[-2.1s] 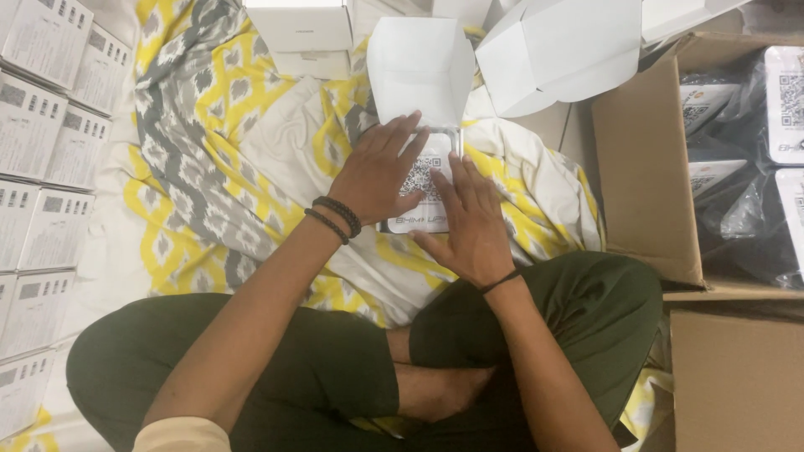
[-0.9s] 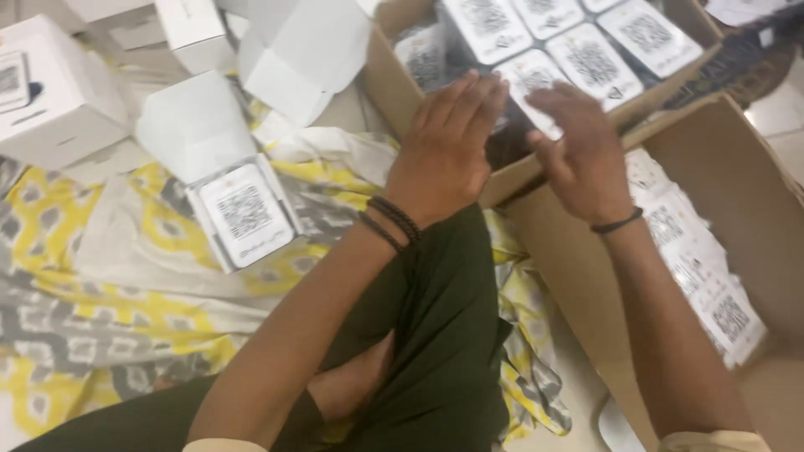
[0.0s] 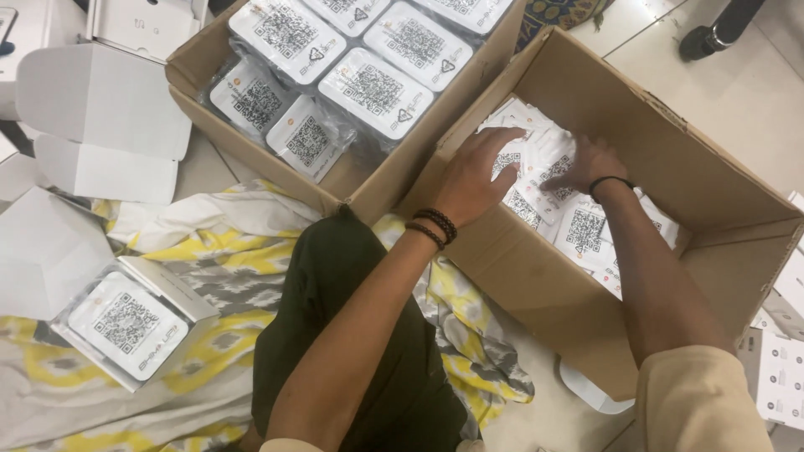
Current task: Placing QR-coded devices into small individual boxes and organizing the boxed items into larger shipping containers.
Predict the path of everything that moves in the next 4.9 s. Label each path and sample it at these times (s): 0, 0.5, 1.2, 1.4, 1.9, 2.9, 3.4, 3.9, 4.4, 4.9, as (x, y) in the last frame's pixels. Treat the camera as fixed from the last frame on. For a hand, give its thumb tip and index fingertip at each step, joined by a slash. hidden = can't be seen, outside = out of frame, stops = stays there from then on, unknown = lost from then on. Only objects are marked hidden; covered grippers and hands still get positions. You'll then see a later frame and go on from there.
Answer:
white product box with hinged lid: (119, 311) (119, 311) (119, 311) (119, 311) (119, 311) (119, 311) (119, 311) (90, 291) (76, 293) (74, 290)
white QR code card: (554, 173) (490, 105) (87, 309) (100, 311) (93, 313) (107, 308) (86, 323) (84, 321) (84, 321) (91, 320)
left hand: (515, 166)/(521, 133) (393, 115)/(371, 74) (58, 309)/(6, 305) (78, 316)/(27, 306) (77, 316)/(21, 294) (91, 295)/(45, 288) (118, 332)/(66, 308) (19, 306)/outside outside outside
right hand: (544, 195)/(571, 131) (492, 61)/(482, 30) (115, 270)/(67, 230) (127, 276)/(78, 239) (125, 274)/(57, 256) (115, 286)/(80, 252) (149, 344)/(103, 287) (69, 250)/(80, 209) (5, 182)/(20, 198) (132, 311)/(89, 228)

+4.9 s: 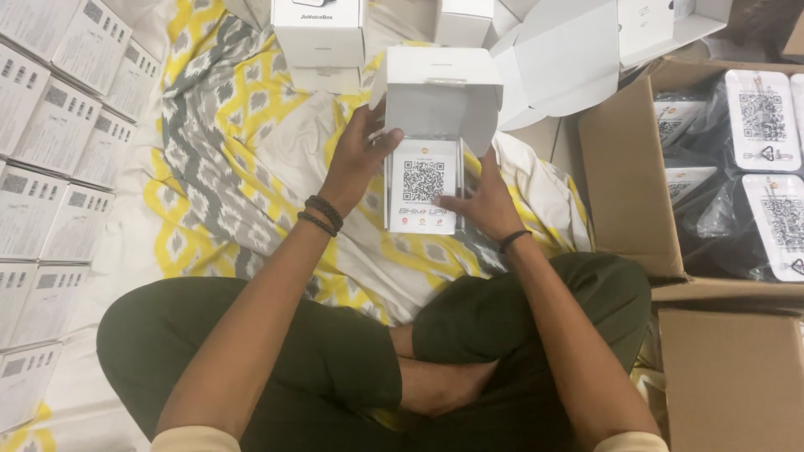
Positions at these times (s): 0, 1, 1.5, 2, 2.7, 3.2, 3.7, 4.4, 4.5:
white product box with hinged lid: (427, 157) (429, 166) (429, 177) (427, 180) (429, 183) (422, 183) (426, 181) (447, 165) (451, 164)
white QR code card: (423, 185) (420, 200) (420, 215) (418, 221) hidden hidden hidden hidden hidden
left hand: (398, 133)/(385, 106) (393, 184)/(383, 138) (392, 194)/(383, 148) (387, 203)/(381, 153) (368, 186)/(388, 136) (403, 236)/(412, 186) (410, 241)/(389, 170) (400, 157)/(404, 162) (404, 159)/(403, 160)
right hand: (435, 202)/(475, 134) (436, 193)/(440, 176) (458, 200)/(456, 192) (456, 197)/(458, 181) (481, 226)/(491, 150) (451, 232)/(455, 186) (451, 241)/(453, 179) (499, 174)/(489, 138) (504, 172)/(491, 140)

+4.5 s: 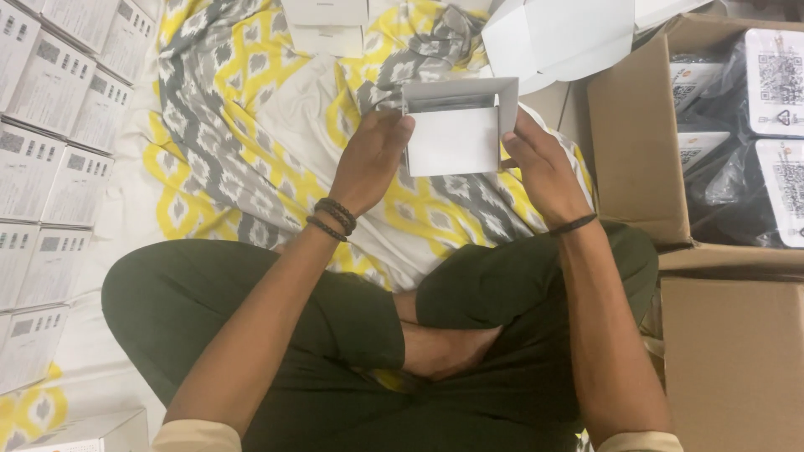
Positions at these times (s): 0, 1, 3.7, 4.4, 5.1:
white product box with hinged lid: (455, 129) (455, 123) outside stops
white product box with hinged lid: hidden hidden hidden outside (455, 124)
left hand: (406, 122)/(404, 125) (426, 129)/(399, 88) unknown

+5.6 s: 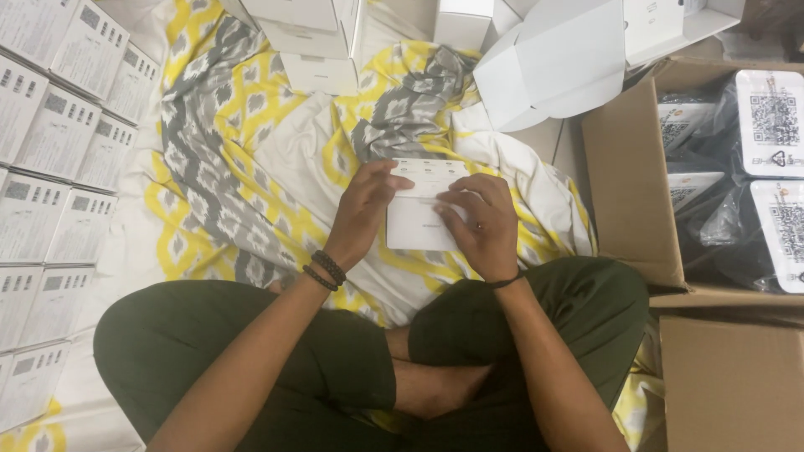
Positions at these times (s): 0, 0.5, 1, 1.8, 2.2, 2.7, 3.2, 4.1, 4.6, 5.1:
white product box with hinged lid: (426, 205) (431, 212) (429, 209) (431, 215) (432, 224) (432, 228) (433, 215) (435, 206) (434, 197) (460, 185)
left hand: (393, 182)/(407, 180) (377, 171)/(394, 164) (388, 183)/(386, 162) (403, 235)/(376, 180) (404, 225)/(377, 196) (407, 238)/(382, 219) (410, 225)/(396, 174) (417, 230)/(409, 197) (429, 205)/(424, 199) (628, 200)/(640, 162)
right hand: (440, 212)/(445, 194) (459, 228)/(460, 233) (509, 233)/(513, 230) (629, 156)/(626, 156) (617, 125)/(626, 118) (453, 247)/(476, 205) (434, 268)/(432, 193) (446, 219)/(429, 184) (456, 218)/(448, 209) (678, 191)/(672, 169)

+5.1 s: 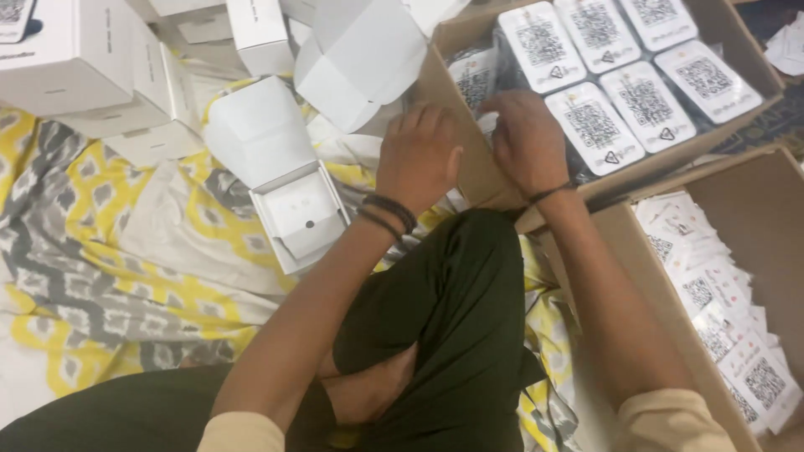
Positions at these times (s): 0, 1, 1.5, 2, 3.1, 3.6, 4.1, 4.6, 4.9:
white product box with hinged lid: (297, 207) (297, 207) (293, 209) (303, 219) (314, 217) stops
plastic-wrapped QR code device: (466, 137) (433, 137) (312, 221) (313, 229) (302, 229) (324, 233) stops
left hand: (457, 154)/(450, 116) (392, 173)/(365, 99) (267, 233)/(241, 205) (272, 241)/(243, 205) (307, 270)/(281, 212) (347, 242)/(328, 183) (719, 262)/(754, 227) (690, 293)/(697, 279) (703, 250)/(706, 222)
right hand: (496, 128)/(481, 110) (434, 107)/(414, 76) (285, 206)/(283, 197) (290, 210)/(281, 197) (323, 265)/(298, 225) (353, 248)/(338, 205) (748, 258)/(769, 225) (678, 289)/(702, 267) (757, 253)/(761, 246)

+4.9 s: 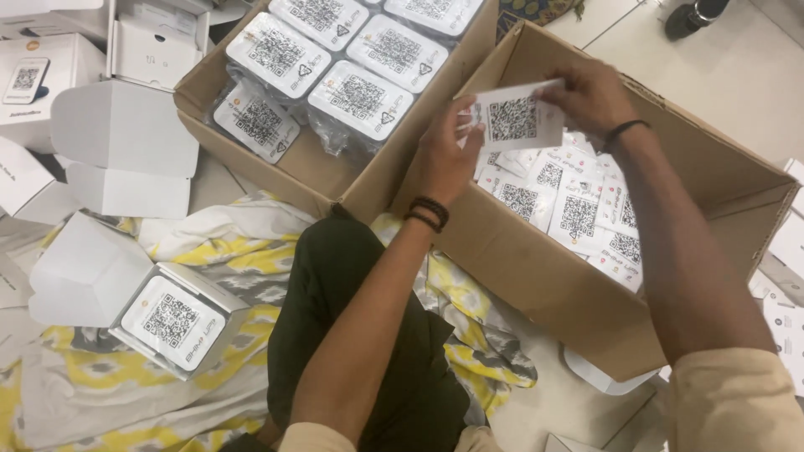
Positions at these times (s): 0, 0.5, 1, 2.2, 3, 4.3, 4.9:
white product box with hinged lid: (163, 311) (163, 311) (163, 311) (167, 284) (179, 269) (177, 271) (179, 287)
white QR code card: (513, 119) (207, 167) (139, 315) (143, 320) (145, 314) (172, 314) hidden
left hand: (480, 125)/(471, 97) (160, 184)/(154, 171) (103, 320)/(76, 312) (170, 330)/(114, 308) (168, 324)/(115, 309) (158, 368)/(148, 385) (159, 345)/(85, 339)
right hand: (539, 94)/(542, 85) (257, 167)/(238, 124) (170, 314)/(147, 286) outside/(47, 207) (182, 240)/(138, 236) (169, 236)/(172, 230) (158, 305)/(119, 261)

